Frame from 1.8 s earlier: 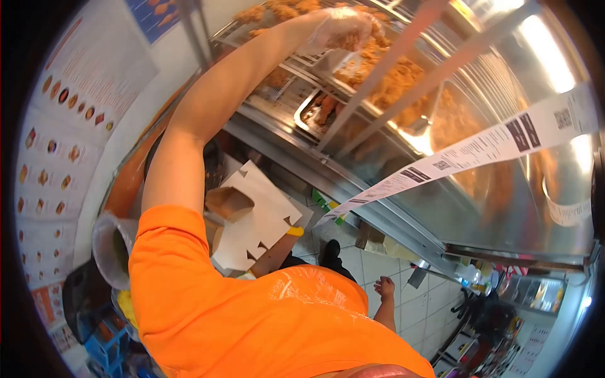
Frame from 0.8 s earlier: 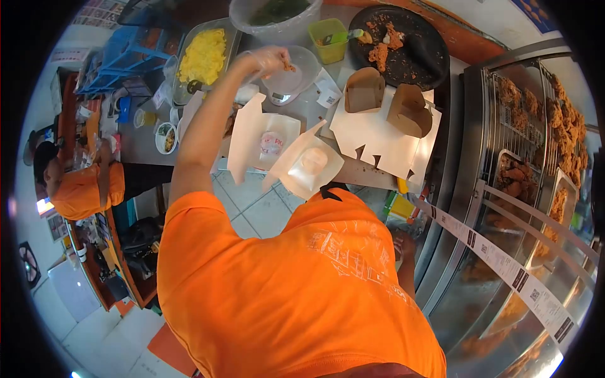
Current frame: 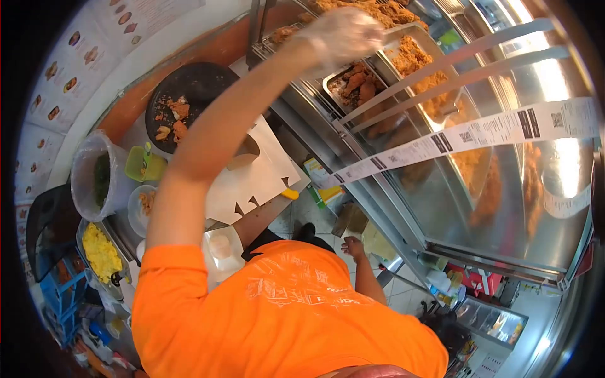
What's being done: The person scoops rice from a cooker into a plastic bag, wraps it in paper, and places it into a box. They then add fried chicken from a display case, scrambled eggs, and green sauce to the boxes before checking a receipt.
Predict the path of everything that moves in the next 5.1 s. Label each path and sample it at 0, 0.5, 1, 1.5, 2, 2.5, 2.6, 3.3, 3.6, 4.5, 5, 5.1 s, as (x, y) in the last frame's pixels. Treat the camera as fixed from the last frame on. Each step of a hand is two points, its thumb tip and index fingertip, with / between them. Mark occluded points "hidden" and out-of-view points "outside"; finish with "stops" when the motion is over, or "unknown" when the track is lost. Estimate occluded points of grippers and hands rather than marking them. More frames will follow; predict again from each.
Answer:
clear plastic bowl: (144, 210) (144, 210) (144, 210) (144, 210) (144, 210) (157, 217) (155, 230) (158, 269) (152, 263) hidden hidden hidden
portion of fried chicken bits: (147, 202) (147, 202) (147, 202) (147, 202) (147, 202) (163, 204) (166, 218) (164, 259) (180, 249) stops
left hand: (378, 46)/(380, 41) (411, 68)/(418, 63) (412, 33)/(403, 32) (133, 217)/(136, 215) (150, 247)/(153, 242) (157, 250)/(160, 243) (156, 250)/(157, 243) (140, 296)/(137, 291) (152, 291)/(150, 286) (182, 264)/(185, 248) (418, 83)/(418, 77) (410, 88)/(410, 81)
right hand: (345, 239)/(342, 239) (355, 252)/(353, 252) (348, 232)/(345, 233) (328, 240)/(328, 242) (155, 203)/(165, 200) (168, 201)/(167, 195) (165, 212)/(161, 203) (176, 265)/(165, 263) (176, 262)/(165, 263) (183, 224)/(179, 209) (344, 248)/(341, 247) (343, 258)/(341, 259)

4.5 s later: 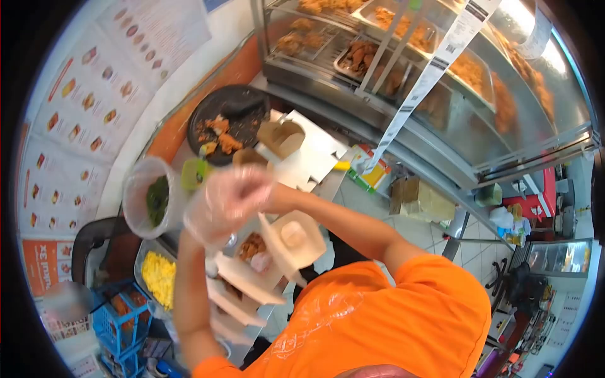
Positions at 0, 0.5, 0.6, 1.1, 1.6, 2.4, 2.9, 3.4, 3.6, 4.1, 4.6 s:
portion of fried chicken bits: hidden hidden hidden hidden hidden outside (198, 206) (207, 223) (217, 220) stops
left hand: (268, 193)/(268, 184) (401, 35)/(399, 31) (398, 41)/(395, 37) (394, 42)/(392, 39) (398, 26)/(395, 25) outside/(380, 3) (208, 198)/(207, 198) (199, 207)/(201, 217) (190, 210)/(190, 213) (213, 227)/(210, 220) (203, 201)/(201, 197)
right hand: (252, 205)/(246, 194) (406, 205)/(404, 206) (408, 221)/(407, 223) (397, 235)/(394, 237) (401, 220)/(400, 221) (400, 224)/(398, 225) (387, 202)/(387, 203) (387, 215)/(386, 217) (387, 213)/(386, 214) (392, 207)/(391, 210) (386, 207)/(386, 210)

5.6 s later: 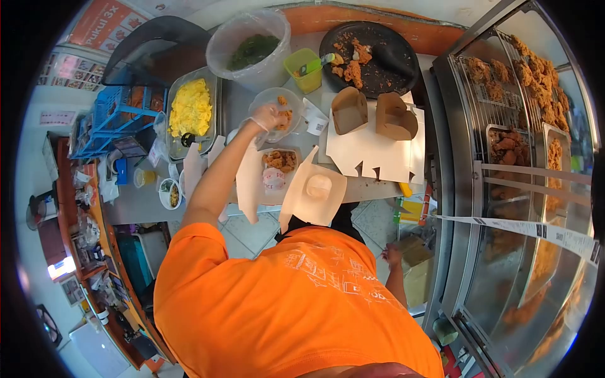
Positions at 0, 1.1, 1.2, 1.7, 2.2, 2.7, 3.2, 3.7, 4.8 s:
left hand: (284, 121)/(276, 118) (279, 102)/(267, 108) (281, 107)/(270, 104) (492, 95)/(485, 88) (550, 175)/(552, 170) (548, 173)/(548, 167) (550, 170)/(549, 165) (572, 149)/(568, 149) (290, 97)/(288, 93)
right hand: (387, 244)/(385, 246) (381, 245)/(380, 244) (381, 245)/(380, 245) (373, 247)/(372, 248) (368, 258)/(366, 258) (375, 254)/(372, 253) (366, 255)/(364, 254) (378, 259)/(376, 258) (382, 241)/(381, 241)

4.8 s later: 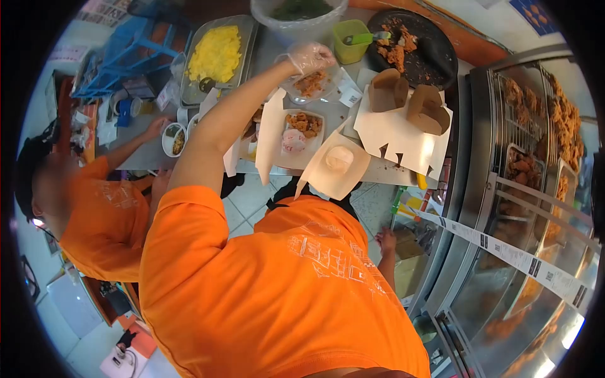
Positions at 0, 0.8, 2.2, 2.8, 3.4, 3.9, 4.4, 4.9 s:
clear plastic bowl: (310, 83) (310, 74) (341, 162) (339, 163) (349, 142) (340, 148) (324, 77) (302, 72)
portion of fried chicken bits: (310, 83) (308, 77) (338, 164) (332, 167) (330, 154) (328, 155) (332, 152) (336, 150)
left hand: (335, 61)/(331, 58) (245, 150)/(257, 153) (338, 176)/(341, 161) (330, 184)/(332, 170) (341, 171)/(341, 164) (340, 172)/(339, 158) (338, 174)/(338, 155) (184, 170)/(192, 168)
right hand: (384, 227)/(382, 227) (338, 73)/(343, 73) (370, 176)/(360, 168) (371, 174)/(358, 168) (386, 151)/(380, 148) (381, 152)/(375, 146) (353, 69)/(353, 60) (337, 76)/(346, 68)

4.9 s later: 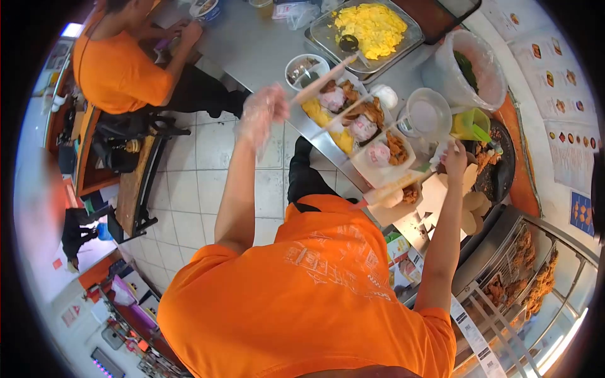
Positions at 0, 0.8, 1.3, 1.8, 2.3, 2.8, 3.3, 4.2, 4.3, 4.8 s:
paper meal box with rice: (397, 197) (397, 197) (397, 197) (397, 197) (395, 198) (366, 149) (367, 138) (369, 132) (379, 136) (383, 135)
paper meal box with wrapped rice: (384, 156) (379, 149) (388, 152) (341, 96) (326, 105) stops
paper meal box with chicken and egg: (357, 126) (357, 126) (357, 126) (299, 60) (314, 50) stops
paper meal box with chicken and egg: (329, 98) (329, 98) (333, 85) (264, 47) (274, 21) stops
portion of fried chicken bits: (396, 149) (396, 149) (396, 149) (353, 92) (345, 104) stops
portion of fried chicken bits: (410, 194) (410, 194) (410, 194) (410, 194) (409, 205) (376, 141) (374, 131) (374, 130) (380, 133) (383, 131)
left hand: (287, 97)/(291, 101) (243, 55)/(243, 60) (311, 80)/(312, 78) (252, 47)/(249, 46) (337, 61)/(338, 59) (343, 74)/(343, 75) (341, 96)/(340, 96) (328, 82)/(334, 83) (330, 80)/(335, 82) (339, 92)/(340, 92)
right hand: (449, 142)/(453, 140) (401, 127)/(405, 134) (375, 134)/(379, 133) (320, 82)/(337, 76) (400, 214)/(403, 215) (385, 167)/(385, 165) (380, 157)/(380, 155) (375, 156)/(373, 154) (385, 163)/(384, 161) outside

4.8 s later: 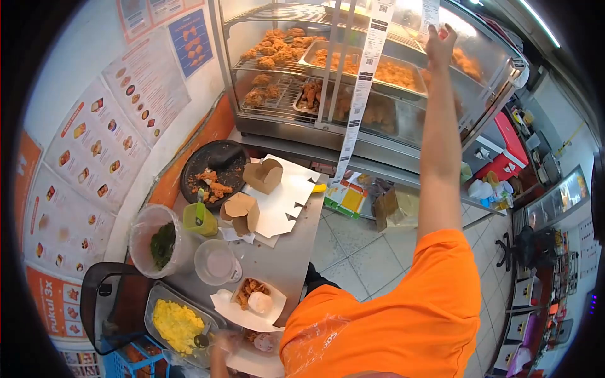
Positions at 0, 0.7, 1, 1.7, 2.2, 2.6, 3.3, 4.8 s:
short paper receipt: (431, 17) (273, 115) (206, 164) (166, 235) (160, 248) (149, 259) (155, 255) (254, 202)
left hand: (241, 338)/(240, 336) (239, 334)/(238, 337) (239, 334)/(239, 334) (240, 333)/(239, 333) (235, 334)/(236, 334) (230, 330)/(229, 329) (238, 331)/(234, 331) (216, 276)/(214, 277)
right hand: (430, 27)/(442, 28) (277, 134)/(280, 111) (218, 220)/(204, 183) (191, 272)/(162, 239) (190, 283)/(158, 249) (182, 284)/(150, 255) (184, 277)/(155, 248) (275, 200)/(263, 195)

